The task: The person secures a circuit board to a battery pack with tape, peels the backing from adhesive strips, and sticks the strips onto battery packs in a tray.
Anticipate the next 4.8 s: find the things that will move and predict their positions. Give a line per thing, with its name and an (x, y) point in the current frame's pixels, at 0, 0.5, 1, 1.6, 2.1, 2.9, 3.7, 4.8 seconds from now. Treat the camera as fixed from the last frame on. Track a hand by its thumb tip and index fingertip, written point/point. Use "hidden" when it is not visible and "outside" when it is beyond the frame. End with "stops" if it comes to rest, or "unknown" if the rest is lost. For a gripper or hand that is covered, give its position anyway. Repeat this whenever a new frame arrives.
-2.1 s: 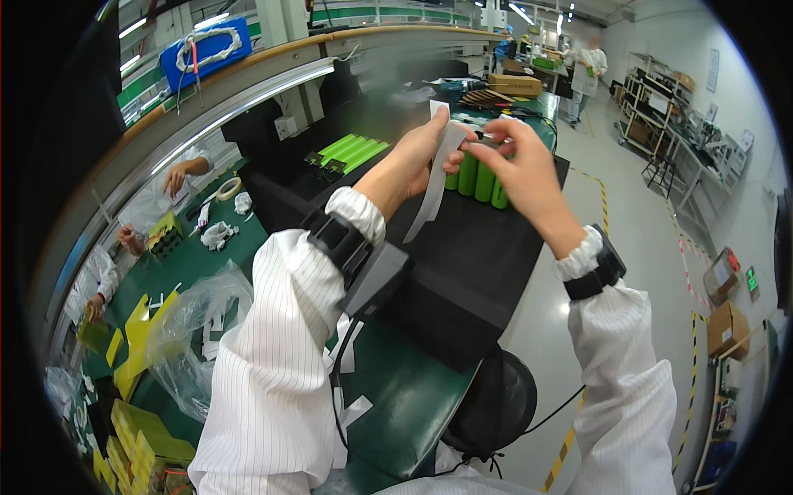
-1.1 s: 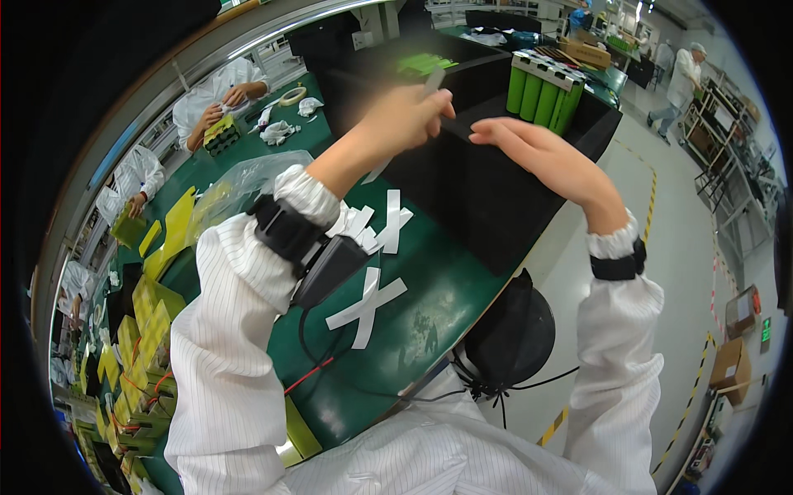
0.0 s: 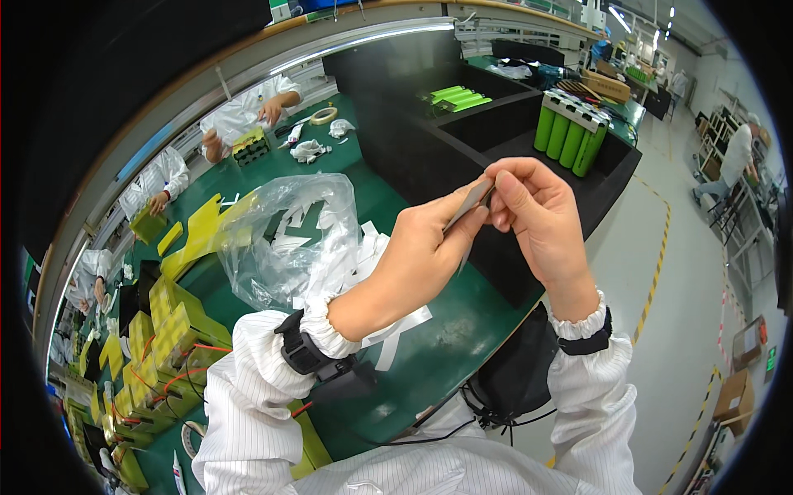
dark green adhesive strip: (472, 204) (467, 220) (479, 239) (314, 153) (514, 132) (565, 137) (566, 125) (570, 125)
white backing paper strip: hidden hidden hidden (291, 174) (444, 133) (526, 96) hidden (518, 112)
left hand: (481, 220)/(491, 195) (476, 234)/(490, 201) (473, 250)/(498, 201) (310, 102)/(301, 113) (477, 80)/(455, 89) (529, 118)/(524, 117) (528, 100)/(523, 99) (545, 101)/(542, 101)
right hand: (508, 175)/(490, 174) (492, 199)/(474, 185) (511, 216)/(501, 191) (419, 249)/(418, 245) (556, 169)/(543, 153) (597, 149)/(607, 139) (597, 140)/(608, 132) (605, 135)/(614, 122)

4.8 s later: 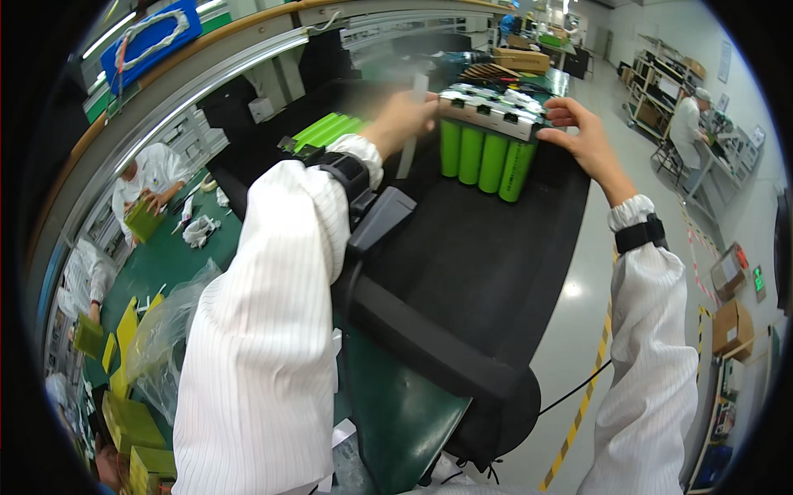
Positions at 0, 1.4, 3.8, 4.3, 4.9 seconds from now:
green cylindrical-cell battery pack: (488, 142) (495, 143) hidden hidden (441, 270)
white backing paper strip: (413, 127) (433, 95) hidden hidden hidden

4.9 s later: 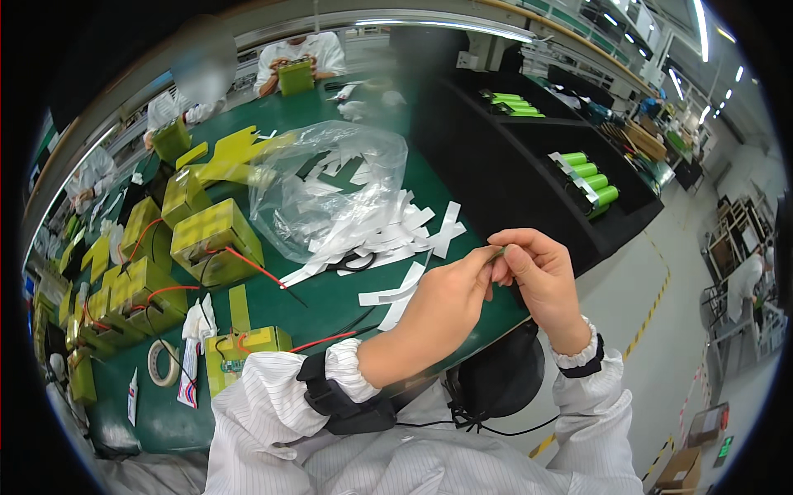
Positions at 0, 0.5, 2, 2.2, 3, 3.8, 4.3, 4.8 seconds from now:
dark green adhesive strip: (498, 254) (514, 265) (530, 276) (532, 279) (535, 281) (537, 289) (538, 295) (538, 296)
left hand: (488, 271)/(494, 259) (509, 279)/(516, 269) (523, 288)/(529, 269) (524, 289)/(531, 271) (526, 292)/(536, 269) (526, 297)/(537, 277) (531, 302)/(542, 282) (531, 304)/(545, 279)
right hand: (511, 245)/(493, 243) (524, 260)/(511, 248) (546, 272)/(534, 260) (548, 273)/(536, 262) (551, 275)/(540, 264) (556, 284)/(539, 269) (560, 288)/(544, 273) (558, 287)/(544, 277)

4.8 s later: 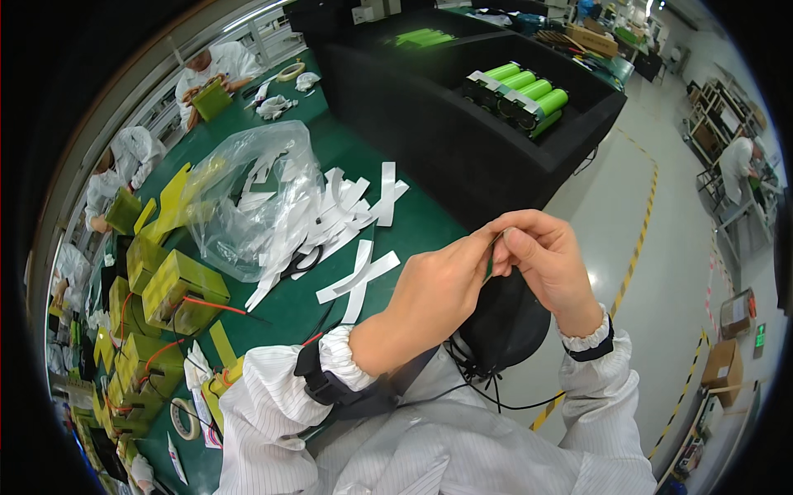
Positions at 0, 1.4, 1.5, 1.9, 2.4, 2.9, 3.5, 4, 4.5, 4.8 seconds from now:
dark green adhesive strip: (492, 249) (448, 229) (454, 227) (462, 221) (181, 119) (412, 10) (436, 15) (427, 41) (415, 44) (410, 45)
white backing paper strip: hidden (463, 211) (468, 211) (417, 199) (378, 190) (364, 238) stops
left hand: (486, 260)/(496, 226) (439, 238)/(441, 214) (442, 238)/(445, 213) (431, 243)/(444, 201) (112, 141)/(123, 139) outside (369, 45)/(371, 50) stops
right hand: (514, 233)/(493, 224) (468, 212)/(451, 195) (481, 209)/(463, 196) (478, 215)/(464, 212) (400, 219)/(403, 220) (453, 65)/(452, 6) (448, 16)/(451, 16) (434, 38)/(445, 40) (431, 45)/(438, 48) (429, 45)/(435, 46)

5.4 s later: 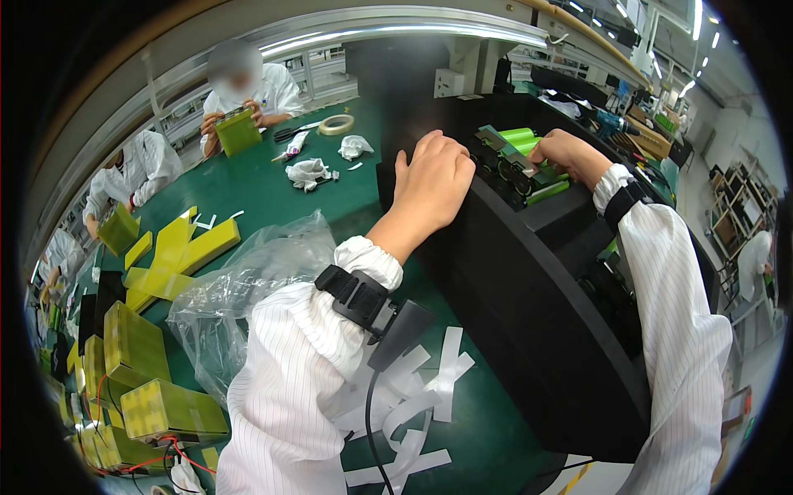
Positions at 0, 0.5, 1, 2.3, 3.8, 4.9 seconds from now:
green cylindrical-cell battery pack: (520, 165) (520, 165) (520, 165) (511, 160) (511, 160) (523, 131)
left hand: (463, 159)/(460, 158) (461, 133)/(471, 119) (459, 140)/(468, 126) (467, 133)/(466, 135) (474, 140)/(462, 139) (490, 72)/(473, 90)
right hand: (536, 161)/(535, 161) (531, 163)/(536, 162) (528, 163)/(525, 162) (531, 195)/(546, 180) (534, 129)/(542, 157) (565, 136)/(561, 125)

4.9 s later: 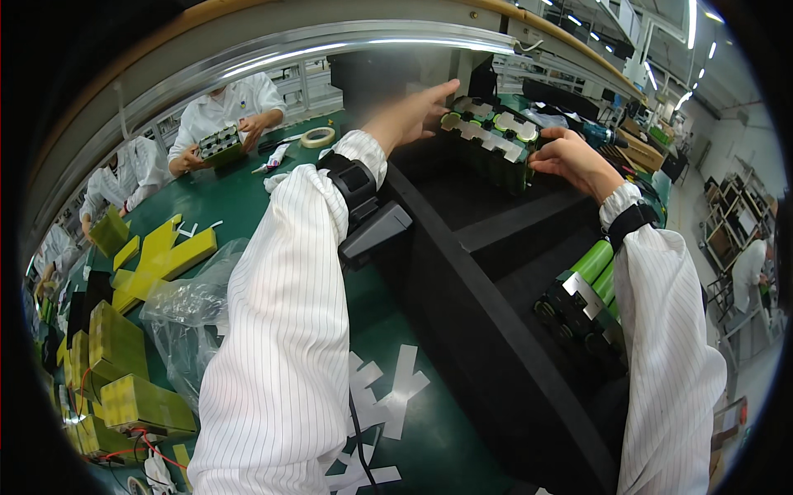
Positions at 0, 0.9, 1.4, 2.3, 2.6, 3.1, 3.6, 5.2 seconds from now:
green cylindrical-cell battery pack: (491, 142) (483, 141) (501, 145) (480, 151) (476, 154) (486, 158) (491, 165) (491, 165)
dark green adhesive strip: hidden hidden hidden hidden (529, 120) (542, 121) (497, 136) (505, 138)
left hand: (456, 81)/(445, 101) (443, 63)/(435, 87) (444, 72)/(431, 95) (484, 105)/(451, 71) (500, 154)/(460, 73) (478, 147)/(464, 76) (454, 152)/(443, 130) (465, 144)/(458, 148)
right hand: (537, 147)/(536, 136) (511, 171)/(538, 122) (519, 144)/(547, 123) (514, 145)/(527, 133) (538, 136)/(534, 136) (554, 138)/(552, 132) (550, 143)/(537, 133) (540, 137)/(539, 139)

